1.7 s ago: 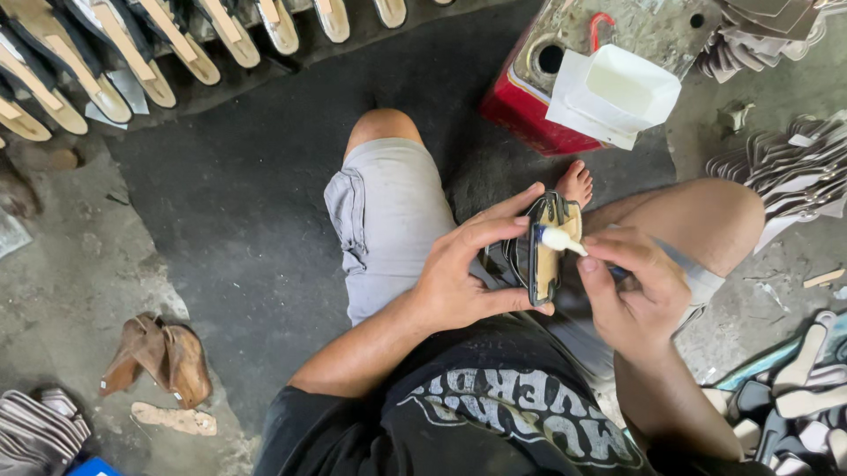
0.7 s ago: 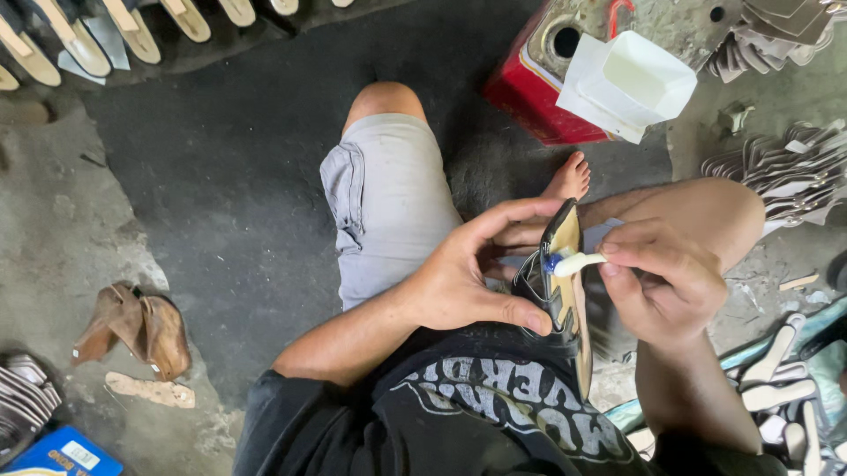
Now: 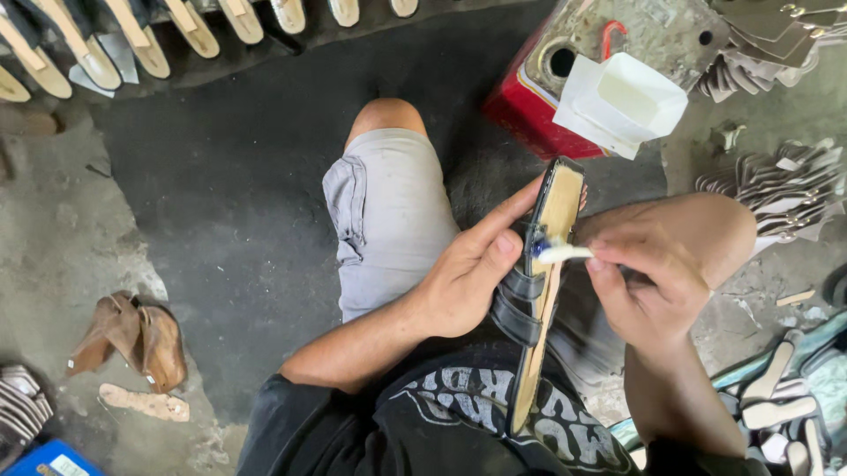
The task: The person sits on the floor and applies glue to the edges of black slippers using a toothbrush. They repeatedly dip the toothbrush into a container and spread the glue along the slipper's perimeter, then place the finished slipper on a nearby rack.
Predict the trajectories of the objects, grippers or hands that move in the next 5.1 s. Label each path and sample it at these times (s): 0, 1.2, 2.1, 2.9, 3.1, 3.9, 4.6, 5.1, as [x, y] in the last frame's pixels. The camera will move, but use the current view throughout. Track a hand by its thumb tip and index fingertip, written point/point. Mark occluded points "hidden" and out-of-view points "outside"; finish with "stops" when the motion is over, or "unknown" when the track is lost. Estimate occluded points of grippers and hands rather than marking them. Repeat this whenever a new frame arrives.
blue and white toothbrush: [592, 253] [558, 266] [676, 100] [580, 257] [585, 259] [565, 301] [691, 125] [694, 143]
black strapped slipper with tan underside: [539, 291] [509, 267] [501, 241] [539, 268] [537, 269] [520, 266] [510, 314] [496, 199]
left hand: [515, 239]/[544, 181] [462, 195]/[501, 165] [478, 198]/[482, 169] [520, 231]/[516, 167] [521, 238]/[516, 170] [492, 236]/[494, 166] [469, 331]/[500, 251] [470, 223]/[478, 170]
right hand: [594, 250]/[606, 247] [569, 265]/[576, 262] [690, 110]/[691, 111] [582, 256]/[590, 247] [592, 260]/[594, 250] [570, 301]/[571, 283] [699, 136]/[699, 134] [710, 152]/[715, 151]

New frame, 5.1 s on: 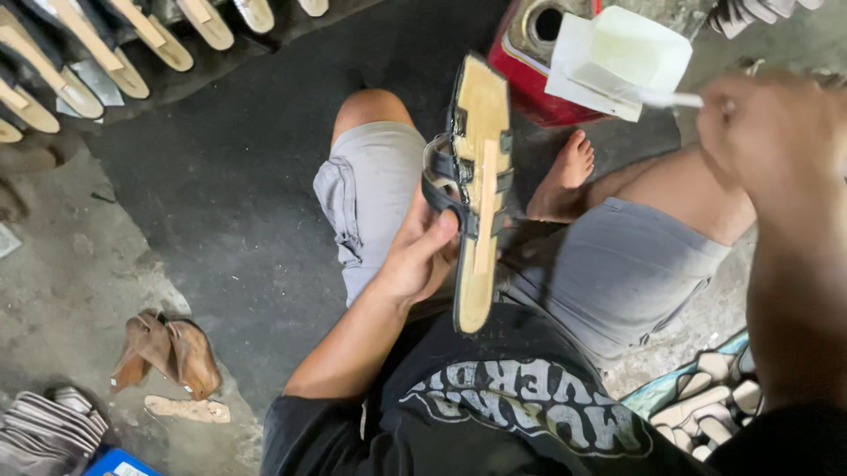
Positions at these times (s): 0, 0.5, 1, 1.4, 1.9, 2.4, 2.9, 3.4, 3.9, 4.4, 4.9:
blue and white toothbrush: [691, 100] [577, 213] [575, 222] [564, 270] [577, 237] [565, 265] [611, 306] [686, 80] [683, 92] [550, 256] [551, 267]
black strapped slipper with tan underside: [478, 192] [516, 206] [518, 210] [496, 195] [516, 204] [495, 189] [508, 164] [504, 161] [475, 182] [508, 192] [504, 188]
left hand: [450, 222]/[458, 162] [497, 249]/[475, 154] [498, 258]/[466, 162] [486, 236]/[444, 148] [501, 246]/[465, 154] [484, 220]/[442, 147] [487, 205]/[401, 127] [520, 218]/[477, 140] [498, 212]/[451, 163] [502, 217]/[485, 225] [503, 211]/[492, 207]
right hand: [709, 108]/[715, 106] [582, 212]/[588, 203] [579, 225]/[585, 218] [570, 265]/[575, 258] [582, 241]/[590, 234] [571, 266]/[577, 257] [565, 244]/[599, 231] [681, 87]/[682, 76] [703, 101]/[700, 97] [559, 260]/[555, 245] [554, 270]/[558, 259]

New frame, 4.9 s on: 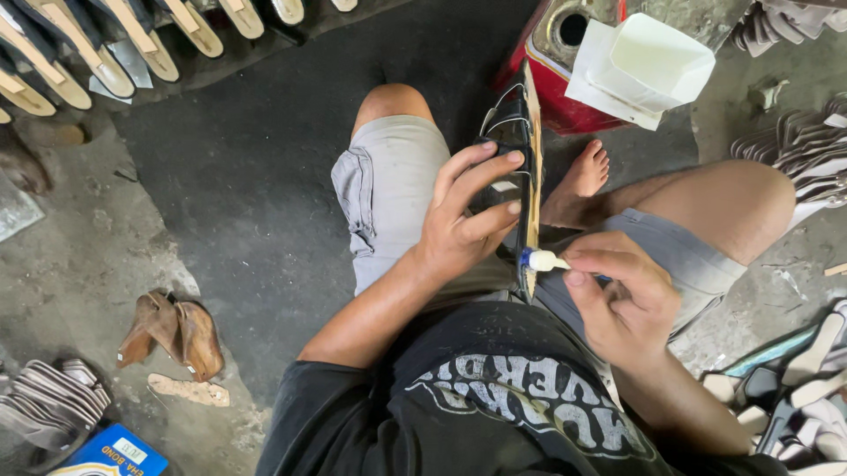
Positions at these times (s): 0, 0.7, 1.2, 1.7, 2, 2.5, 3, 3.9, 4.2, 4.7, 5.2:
blue and white toothbrush: [568, 266] [586, 239] [625, 215] [627, 204] [609, 225] [586, 267] [592, 254] [621, 221] [617, 240] [696, 64] [703, 140]
black strapped slipper with tan underside: [527, 185] [553, 220] [574, 230] [566, 240] [557, 239] [545, 230] [548, 230] [558, 244] [555, 246] [526, 246] [515, 197]
left hand: [523, 209]/[514, 201] [546, 258]/[534, 207] [553, 284]/[561, 196] [538, 271]/[560, 193] [532, 261]/[553, 183] [523, 243]/[538, 171] [526, 238]/[537, 173] [532, 253]/[552, 182] [532, 253]/[552, 184] [493, 218]/[522, 187] [490, 219]/[489, 168]
right hand: [570, 269]/[576, 259] [591, 246]/[597, 238] [628, 223]/[638, 208] [628, 211]/[639, 200] [611, 227]/[620, 223] [593, 259]/[600, 255] [598, 250]/[606, 246] [629, 218]/[638, 219] [622, 236]/[634, 235] [706, 74]/[702, 64] [717, 146]/[718, 138]

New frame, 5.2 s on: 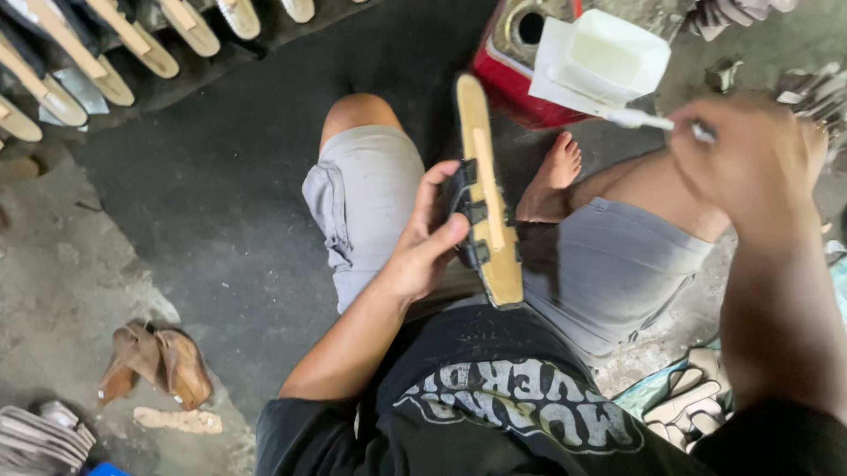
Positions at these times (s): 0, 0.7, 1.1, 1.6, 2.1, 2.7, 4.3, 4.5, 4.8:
blue and white toothbrush: [666, 124] [559, 259] [564, 265] [564, 263] [559, 283] [604, 152] [739, 92] [736, 86] [736, 85]
black strapped slipper with tan underside: [486, 196] [510, 201] [511, 200] [514, 201] [508, 198] [491, 219] hidden outside outside
left hand: [462, 220]/[458, 167] [496, 258]/[495, 223] [494, 261]/[497, 219] [495, 258]/[498, 220] [478, 250]/[490, 206] [544, 282]/[484, 171] unknown
right hand: [680, 130]/[680, 122] [564, 255]/[571, 249] [571, 260]/[574, 254] [568, 260]/[574, 253] [561, 277]/[560, 265] [595, 206]/[559, 175] [685, 96]/[696, 98] [679, 95]/[689, 97] [679, 89]/[689, 91]

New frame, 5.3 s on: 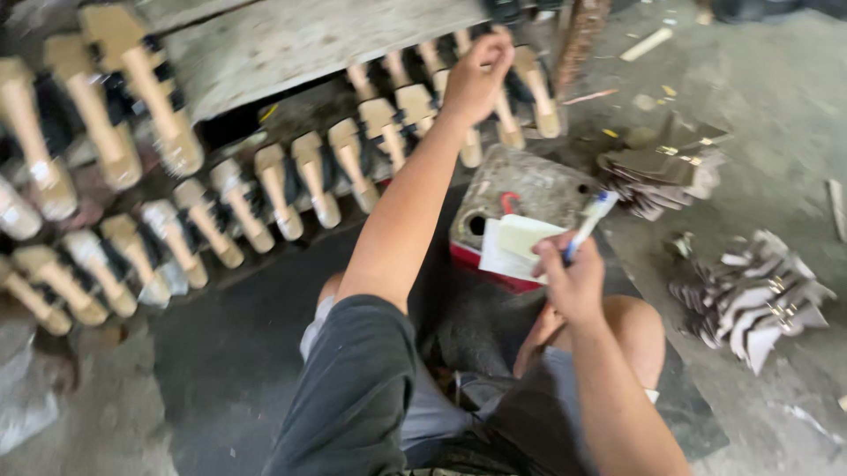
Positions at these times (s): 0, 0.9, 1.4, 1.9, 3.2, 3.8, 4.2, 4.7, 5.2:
blue and white toothbrush: [582, 234] [484, 291] [489, 358] [501, 375] [563, 226] [544, 352] [527, 358] [520, 389] [525, 372]
black strapped slipper with tan underside: [467, 103] [464, 271] [467, 339] [446, 341] [450, 344] [458, 326] [456, 331] [452, 334] [450, 359]
left hand: [508, 42]/[502, 29] [422, 337]/[424, 324] [436, 352]/[444, 337] [435, 357]/[443, 350] [468, 375]/[428, 316] [482, 375]/[453, 337] [489, 383]/[466, 353] [489, 386]/[461, 358] [486, 412]/[457, 359]
right hand: [546, 245]/[557, 245] [454, 319]/[470, 302] [450, 406]/[481, 379] [469, 401]/[486, 400] [578, 232]/[571, 225] [552, 354]/[548, 338] [533, 364]/[532, 353] [521, 386]/[522, 377] [526, 377]/[530, 367]

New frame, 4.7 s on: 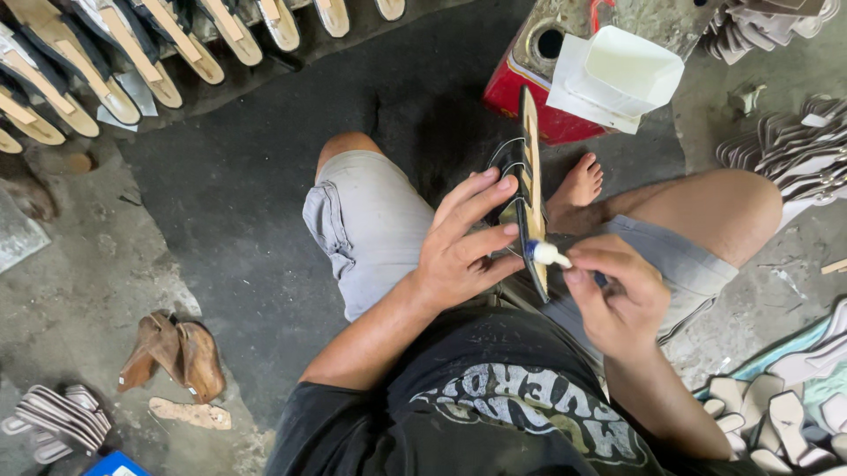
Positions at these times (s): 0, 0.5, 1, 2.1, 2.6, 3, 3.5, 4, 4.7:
blue and white toothbrush: [570, 266] [583, 248] [589, 242] [603, 258] [605, 269] [604, 232] [592, 255] [605, 234] [632, 195]
black strapped slipper with tan underside: [529, 196] [542, 230] [550, 249] [555, 288] [553, 304] [526, 276] [518, 285] [526, 293] [493, 291]
left hand: [529, 258]/[514, 226] [533, 290]/[517, 228] [533, 307]/[526, 226] [534, 334]/[540, 210] [529, 330]/[545, 209] [501, 249]/[532, 182] [486, 233]/[519, 173] [502, 244]/[536, 186] [444, 232]/[490, 204]
right hand: [571, 263]/[577, 253] [583, 254]/[592, 244] [593, 252]/[599, 240] [600, 255]/[611, 249] [608, 265]/[615, 257] [610, 241]/[616, 231] [598, 247]/[602, 240] [612, 238]/[614, 230] [634, 202]/[632, 194]

